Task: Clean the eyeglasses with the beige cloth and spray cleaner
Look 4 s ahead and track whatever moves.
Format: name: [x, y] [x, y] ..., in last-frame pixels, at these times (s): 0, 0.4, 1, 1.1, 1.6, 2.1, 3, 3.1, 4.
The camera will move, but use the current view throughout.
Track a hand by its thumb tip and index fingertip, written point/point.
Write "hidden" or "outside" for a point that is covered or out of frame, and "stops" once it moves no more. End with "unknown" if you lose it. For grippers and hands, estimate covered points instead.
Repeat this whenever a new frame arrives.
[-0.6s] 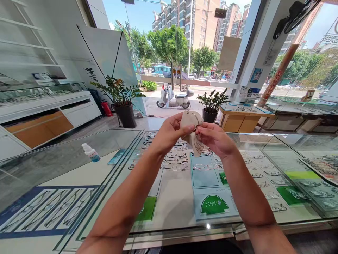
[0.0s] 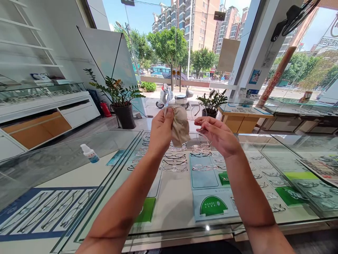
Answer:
thin metal-framed eyeglasses: [190, 120] [194, 125] [199, 118] [194, 114] [190, 111] [195, 114] stops
beige cleaning cloth: [179, 126] [179, 126] [169, 126] [161, 125] [153, 125] [156, 127] [156, 125] [156, 125] [161, 124]
left hand: [174, 107]/[178, 113] [200, 131]/[192, 111] [194, 125]/[179, 104] [188, 121]/[168, 103] [185, 122]/[163, 110] [183, 125]/[172, 111] [181, 123]/[173, 107] [181, 122]/[173, 108] [184, 120]/[178, 107]
right hand: [204, 123]/[205, 128] [207, 123]/[207, 130] [213, 124]/[217, 114] [206, 129]/[220, 110] [205, 128]/[217, 111] [210, 127]/[217, 111] [211, 126]/[216, 111] stops

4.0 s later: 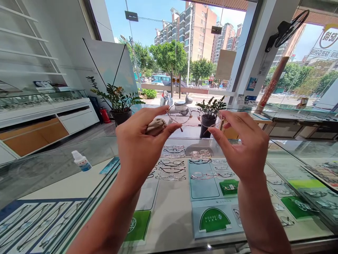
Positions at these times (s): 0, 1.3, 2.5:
left hand: [181, 124]/[174, 110] [180, 123]/[171, 106] [184, 118]/[166, 100]
right hand: [212, 128]/[215, 113] [207, 128]/[211, 115] [209, 128]/[217, 106]

